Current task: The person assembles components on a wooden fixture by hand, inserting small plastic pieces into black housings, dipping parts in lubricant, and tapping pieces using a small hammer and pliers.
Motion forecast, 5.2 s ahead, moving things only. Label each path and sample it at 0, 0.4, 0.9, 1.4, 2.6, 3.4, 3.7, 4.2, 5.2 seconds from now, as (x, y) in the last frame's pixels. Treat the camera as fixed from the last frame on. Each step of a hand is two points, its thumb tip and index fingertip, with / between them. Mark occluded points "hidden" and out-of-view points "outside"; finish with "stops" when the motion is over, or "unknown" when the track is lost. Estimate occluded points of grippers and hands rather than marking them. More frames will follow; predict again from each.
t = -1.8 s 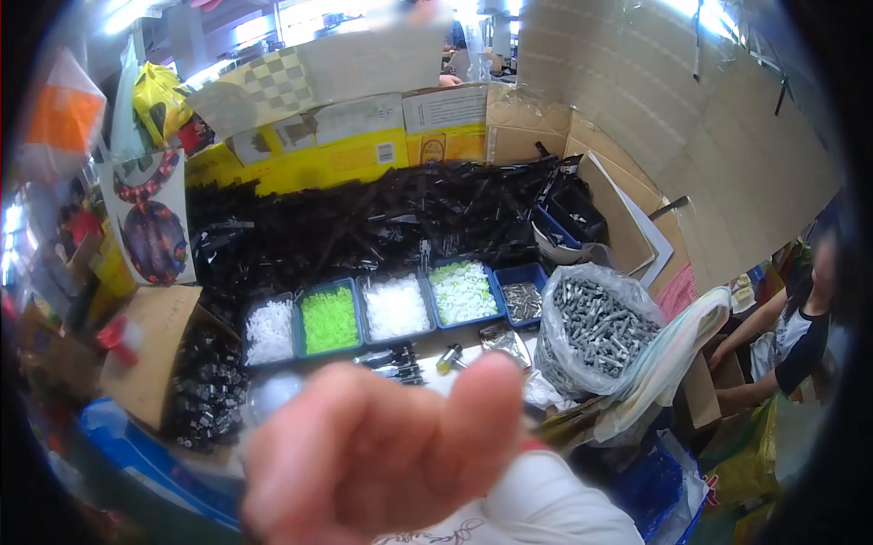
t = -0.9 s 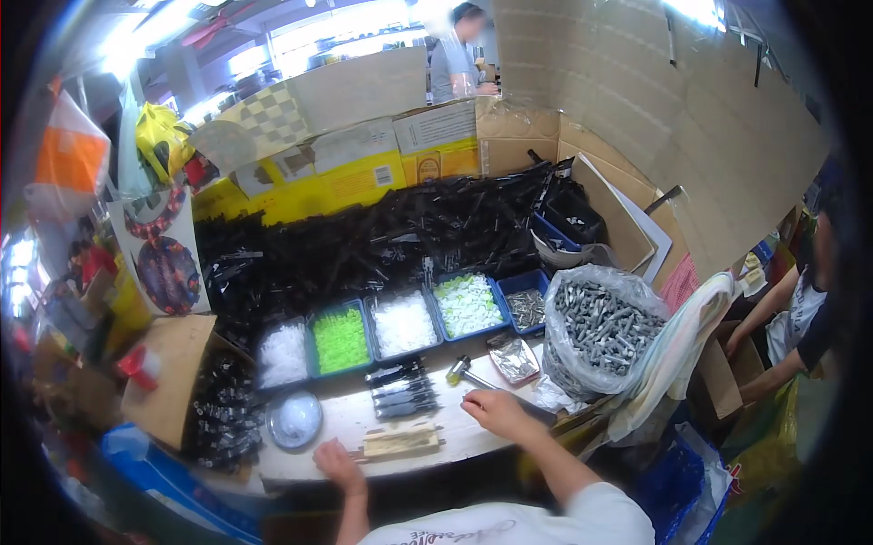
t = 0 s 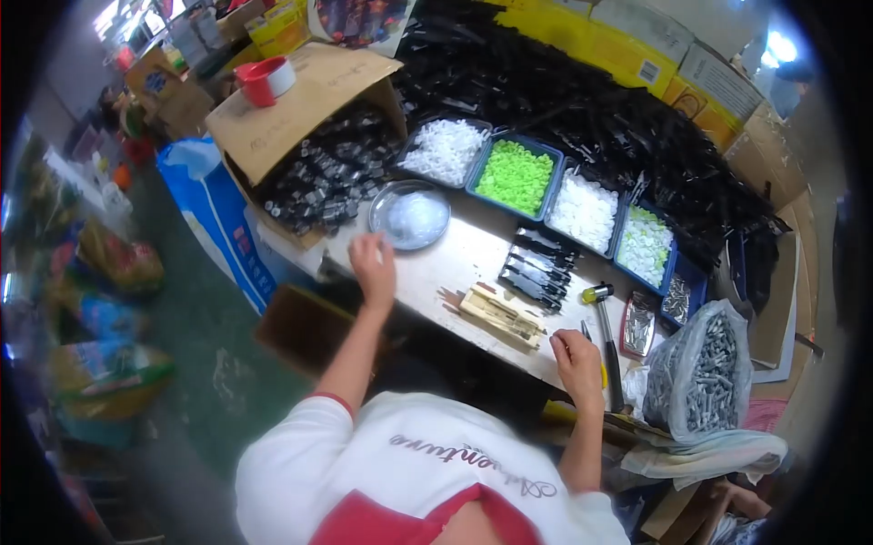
small black and silver end piece: hidden hidden hidden hidden (479, 301) (472, 283) (462, 285) (451, 270) (463, 290)
long black plastic housing: hidden hidden hidden hidden hidden hidden hidden (636, 115) (488, 305)
left hand: (387, 247)/(383, 238) (355, 214)/(348, 206) (356, 237)/(351, 225) (467, 285)/(472, 283) (481, 304)/(485, 293) (471, 276)/(464, 268) (469, 279)/(464, 274) (454, 267)/(456, 260) (465, 294)/(468, 281)
right hand: (555, 340)/(558, 338) (539, 334)/(542, 331) (544, 347)/(546, 345) (538, 347)/(540, 344) (570, 268)/(572, 266) (561, 130)/(560, 125) (555, 118)/(552, 114) (630, 115)/(627, 107) (490, 322)/(492, 298)

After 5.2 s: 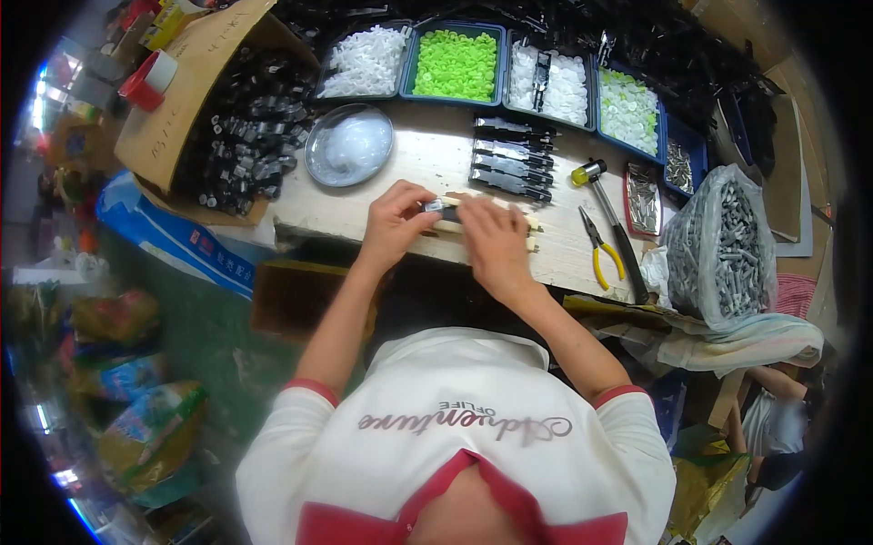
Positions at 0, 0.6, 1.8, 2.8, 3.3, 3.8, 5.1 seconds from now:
small black and silver end piece: (432, 207) (457, 212) hidden (456, 214) stops
long black plastic housing: (467, 215) (490, 221) (485, 221) (486, 220) (486, 220) (497, 225) (497, 225)
left hand: (433, 214)/(432, 197) (455, 215)/(455, 204) (445, 223)/(463, 209) (448, 209)/(446, 209) (451, 208)/(448, 200) (453, 78)/(444, 71) (493, 179)/(499, 161)
right hand: (472, 237)/(466, 208) (508, 233)/(513, 212) (497, 243)/(494, 221) (497, 244)/(497, 221) (500, 241)/(498, 220) (654, 200)/(656, 190) (598, 193)/(598, 183)

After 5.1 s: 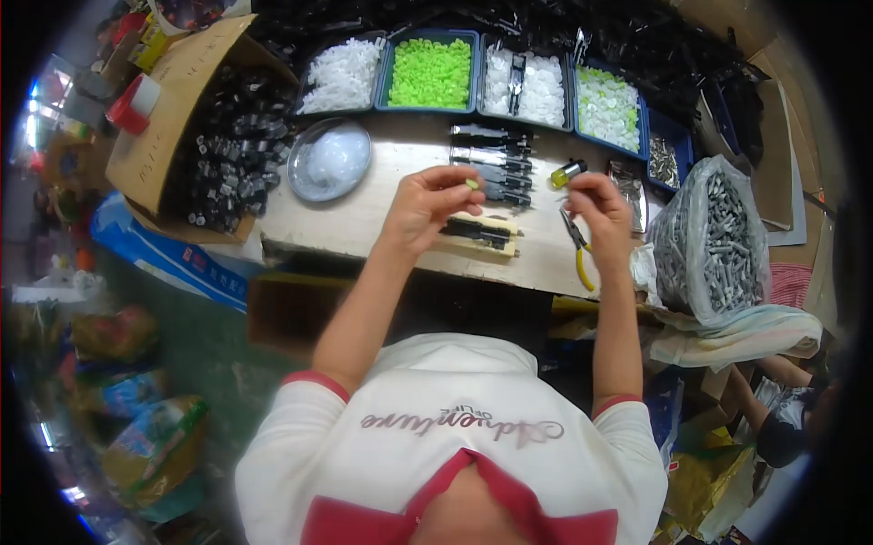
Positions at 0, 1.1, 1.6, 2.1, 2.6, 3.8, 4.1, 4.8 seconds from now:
small green plastic gear: (472, 184) (456, 216) (451, 209) (444, 220) hidden (451, 226) hidden hidden
thin metal pin: (565, 199) (470, 220) (459, 211) hidden hidden hidden hidden hidden
small white plastic gear: hidden hidden hidden hidden hidden hidden (501, 206) (473, 226)
thin metal pin: hidden hidden hidden hidden hidden (547, 199) (519, 198) (473, 211)
left hand: (465, 187)/(471, 169) (454, 222)/(462, 206) (445, 214)/(451, 200) (437, 215)/(443, 206) (444, 223)/(443, 211) (514, 93)/(514, 90) (494, 201)/(497, 195) (467, 230)/(471, 222)
right hand: (574, 194)/(574, 185) (479, 212)/(477, 205) (463, 212)/(467, 208) (458, 222)/(455, 218) (465, 221)/(461, 214) (550, 193)/(552, 195) (531, 186)/(526, 194) (475, 213)/(478, 222)

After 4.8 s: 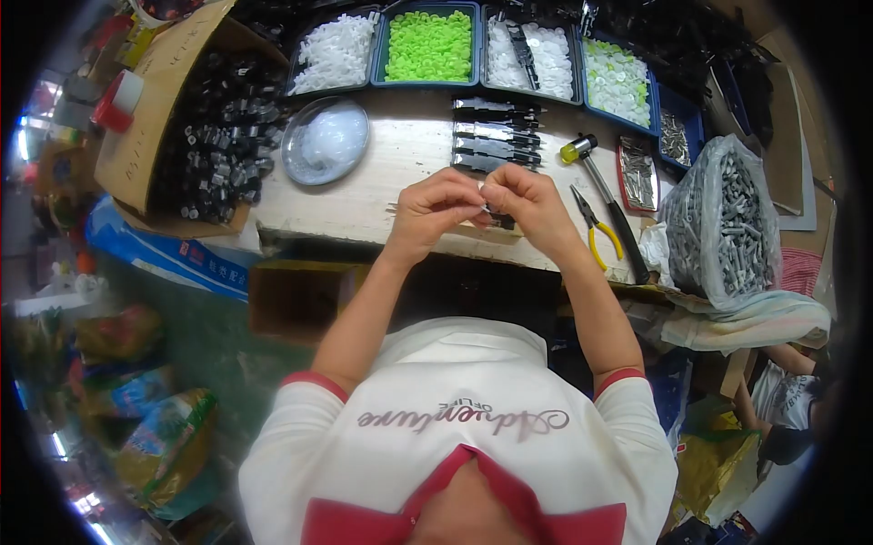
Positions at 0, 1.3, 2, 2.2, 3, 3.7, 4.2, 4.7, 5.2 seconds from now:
small white plastic gear: hidden hidden hidden hidden (561, 123) (503, 200) (492, 205) (487, 212) (483, 205)
thin metal pin: hidden hidden hidden hidden hidden (512, 189) (499, 194) (494, 201) (489, 202)
left hand: (476, 210)/(480, 202) (460, 217)/(459, 200) (603, 92)/(602, 89) (599, 95)/(598, 96) (562, 128)/(569, 117) (498, 206)/(507, 193) (487, 211)/(495, 198) (480, 215)/(489, 208) (472, 209)/(484, 201)
right hand: (483, 192)/(487, 202) (504, 201)/(503, 196) (643, 171)/(642, 168) (641, 169)/(639, 168) (636, 166)/(637, 162) (518, 186)/(516, 185) (507, 186)/(503, 180) (501, 193)/(500, 191) (493, 200)/(489, 195)

